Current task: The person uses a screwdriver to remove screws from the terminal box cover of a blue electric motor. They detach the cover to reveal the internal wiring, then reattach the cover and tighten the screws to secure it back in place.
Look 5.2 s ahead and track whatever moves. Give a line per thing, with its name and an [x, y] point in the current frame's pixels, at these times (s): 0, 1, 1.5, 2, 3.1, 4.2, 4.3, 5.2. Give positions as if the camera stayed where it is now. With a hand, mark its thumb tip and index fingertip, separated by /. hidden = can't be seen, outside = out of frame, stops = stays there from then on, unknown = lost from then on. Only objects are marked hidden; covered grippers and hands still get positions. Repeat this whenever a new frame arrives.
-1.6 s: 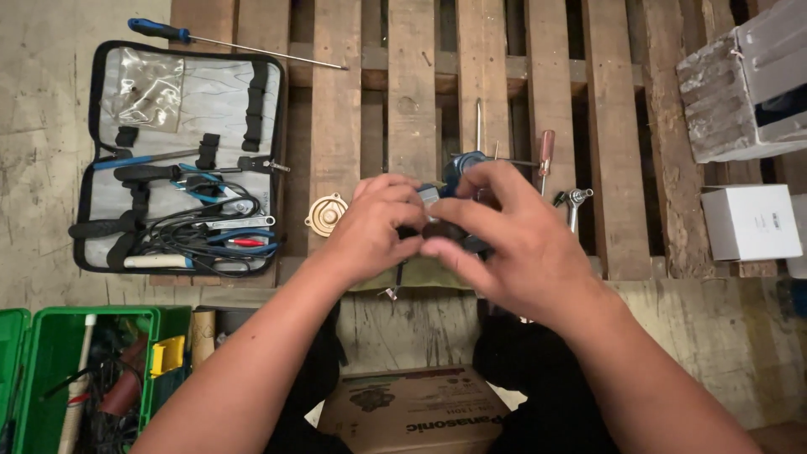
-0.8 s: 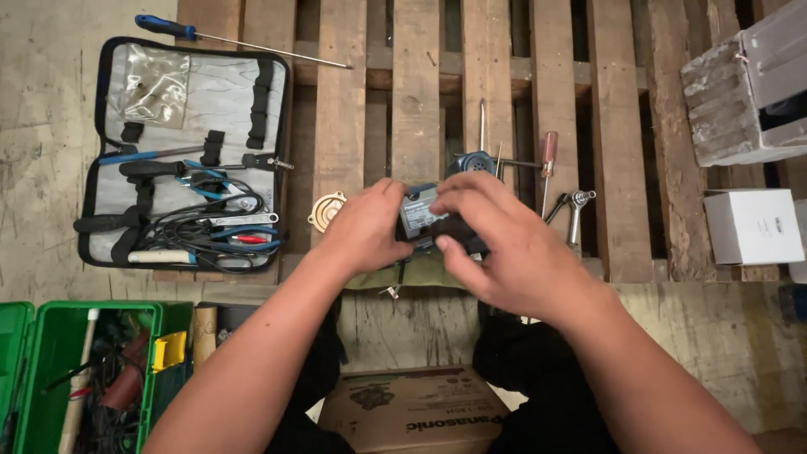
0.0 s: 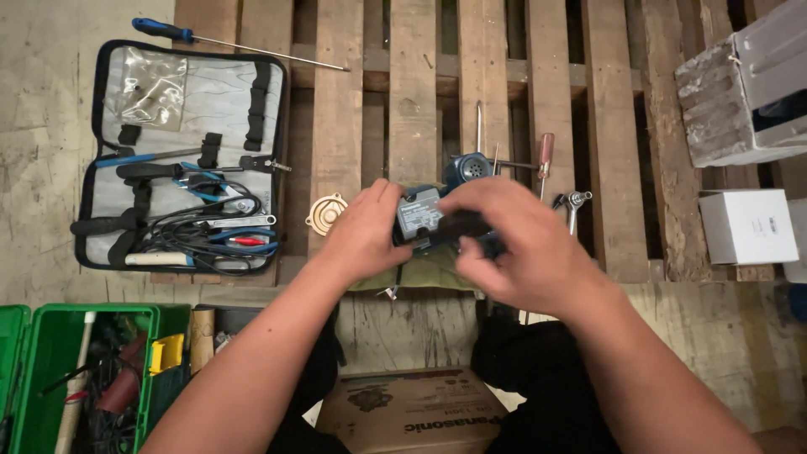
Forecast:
black-handled screwdriver: [462, 224] [422, 180] [426, 177] [433, 176] [432, 180] [435, 178] [435, 178] [440, 173]
right hand: [466, 243]/[448, 208] [416, 192]/[413, 151] [420, 190]/[420, 156] [424, 187]/[428, 157] [413, 192]/[430, 166] [415, 188]/[432, 163] [415, 188]/[432, 162] [419, 181]/[438, 154]

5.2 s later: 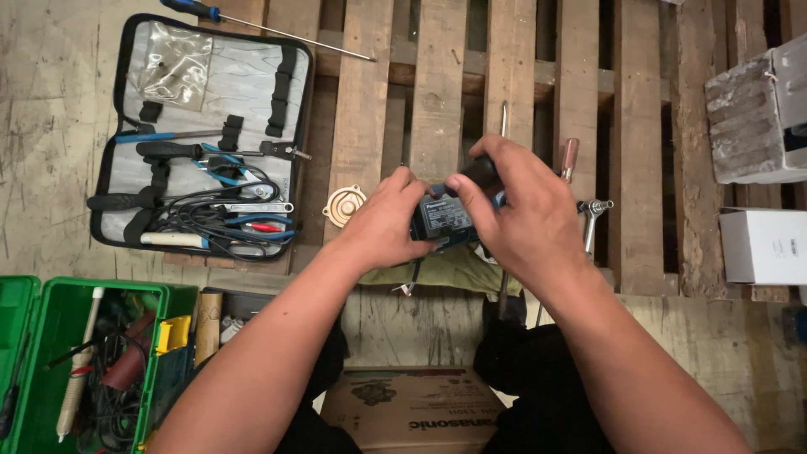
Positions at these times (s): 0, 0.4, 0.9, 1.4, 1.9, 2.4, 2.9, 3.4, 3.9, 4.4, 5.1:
black-handled screwdriver: [477, 173] [476, 173] [475, 173] [476, 172] [474, 175] [477, 173] [470, 177] [462, 182] [469, 182] [463, 177] [470, 176]
right hand: [455, 180]/[477, 153] [454, 180]/[474, 154] [453, 181]/[474, 153] [455, 180]/[476, 153] [452, 182]/[474, 157] [455, 179]/[477, 152] [448, 183]/[470, 157] [442, 188]/[462, 163] [439, 189]/[475, 172] [440, 194]/[469, 167] [451, 183]/[474, 161]

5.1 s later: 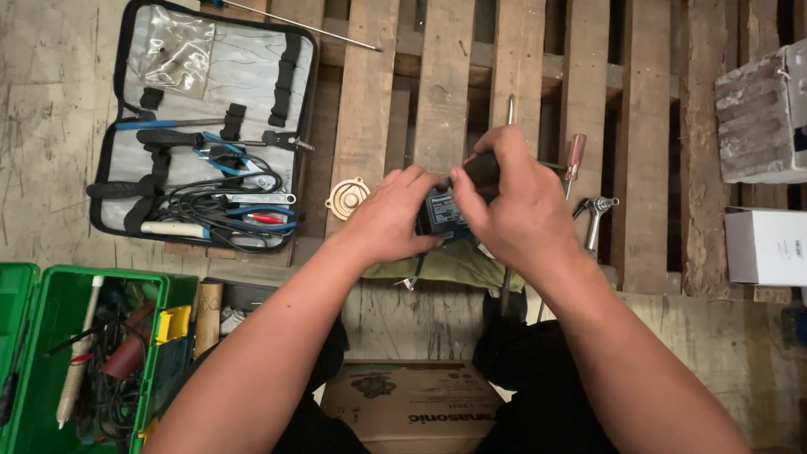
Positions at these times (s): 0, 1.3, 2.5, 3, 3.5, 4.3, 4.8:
black-handled screwdriver: [478, 170] [515, 175] [476, 184] [478, 185] [485, 177] [492, 199] [507, 190]
blue electric pump motor with black terminal box: [451, 214] [475, 195] [452, 199] [451, 199] [454, 200] [459, 197] [462, 202]
left hand: [439, 245]/[442, 184] [435, 245]/[442, 189] [427, 243]/[426, 200] [430, 244]/[428, 198] [430, 247]/[426, 197] [436, 247]/[431, 168] [435, 266]/[435, 187]
right hand: [457, 177]/[481, 155] [497, 177]/[512, 155] [462, 185]/[477, 163] [461, 186]/[477, 165] [465, 177]/[486, 155] [479, 205]/[499, 178] [504, 199]/[535, 175]

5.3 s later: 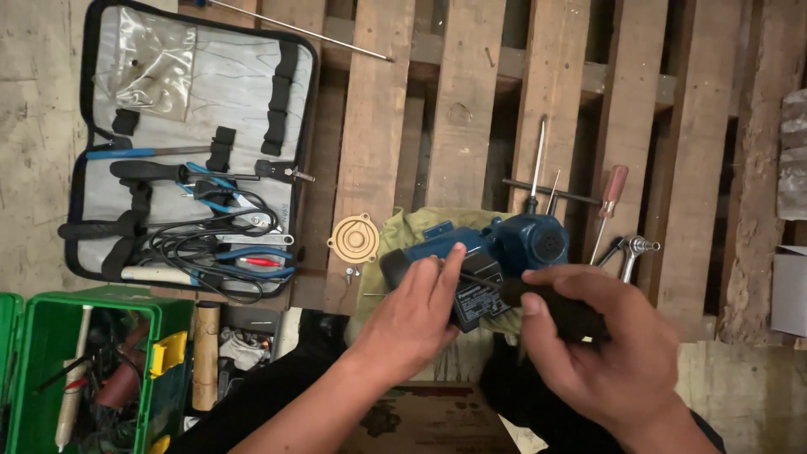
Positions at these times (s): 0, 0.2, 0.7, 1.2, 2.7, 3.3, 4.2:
black-handled screwdriver: [542, 304] [531, 300] [490, 296] [494, 297] [492, 302] [478, 302] [524, 298]
blue electric pump motor with black terminal box: [487, 259] [485, 255] [480, 253] [475, 253] [474, 260] [469, 253] [479, 263]
left hand: [452, 325]/[457, 249] [450, 325]/[455, 247] [447, 326]/[449, 266] [455, 320]/[439, 283] [467, 321]/[439, 279] [460, 317]/[437, 279] [450, 323]/[430, 280]
right hand: [527, 302]/[565, 284] [512, 305]/[543, 284] [470, 306]/[491, 281] [466, 299]/[502, 283] [475, 306]/[493, 290] [455, 306]/[485, 289] [506, 308]/[536, 282]

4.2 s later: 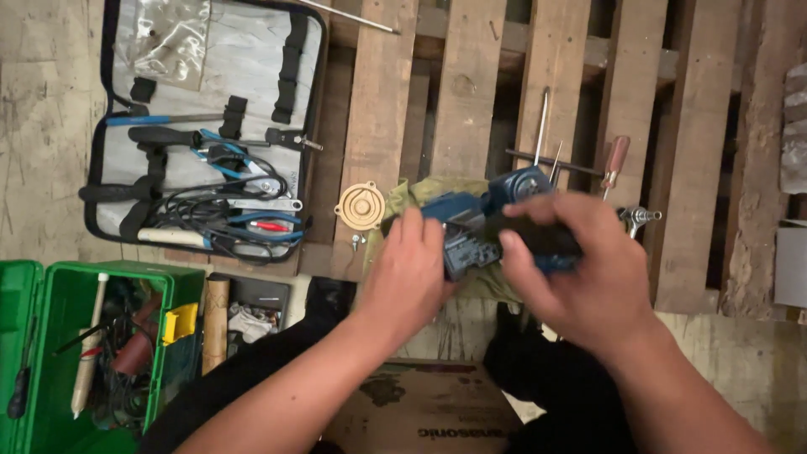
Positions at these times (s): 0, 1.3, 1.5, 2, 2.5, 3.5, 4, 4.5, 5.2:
black-handled screwdriver: [523, 235] [513, 302] [518, 301] [516, 295] [510, 293] [507, 262] [514, 206] [533, 196] [490, 197]
blue electric pump motor with black terminal box: [482, 223] [484, 237] [485, 238] [485, 239] [487, 237] [485, 228] [474, 236] [480, 240] [476, 251]
left hand: [453, 283]/[434, 238] [455, 307]/[444, 250] [458, 310]/[445, 250] [456, 309]/[445, 250] [460, 311]/[446, 250] [452, 285]/[447, 247] [456, 269]/[448, 218] [447, 263]/[441, 212] [460, 265]/[472, 181]
right hand: [507, 246]/[535, 218] [513, 341]/[533, 337] [520, 339]/[546, 334] [511, 327]/[536, 316] [517, 335]/[534, 334] [505, 280]/[533, 254] [475, 189]/[526, 198] [503, 179]/[512, 181] [456, 189]/[485, 165]

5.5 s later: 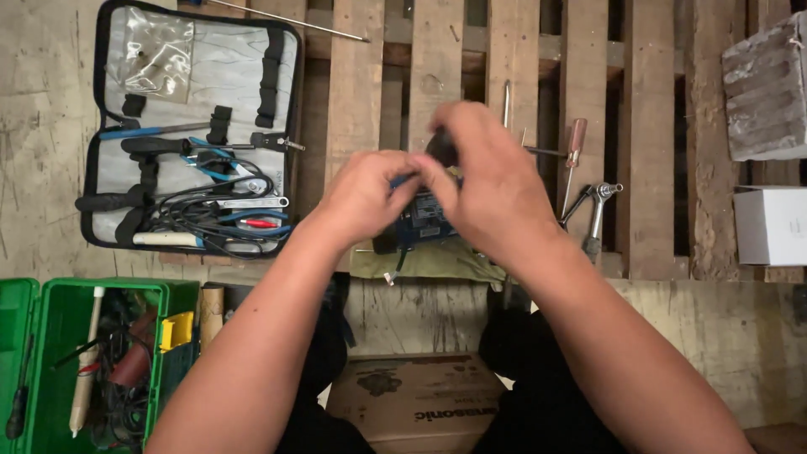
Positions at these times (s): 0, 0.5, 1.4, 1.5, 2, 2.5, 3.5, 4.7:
black-handled screwdriver: [440, 150] [451, 145] [448, 160] [451, 163] [452, 151] [454, 152] [465, 145] [449, 146]
left hand: [416, 181]/[430, 177] [429, 178]/[436, 164] [422, 184]/[425, 190] [429, 182]/[433, 182] [416, 180]/[422, 188] [428, 180]/[444, 146] [436, 178]/[444, 174] [427, 246]/[423, 175]
right hand: [416, 160]/[434, 131] [434, 151]/[447, 121] [446, 168]/[413, 126] [424, 162]/[409, 124] [450, 156]/[424, 116] [459, 157]/[428, 117] [439, 145]/[436, 91] [448, 152]/[435, 122]

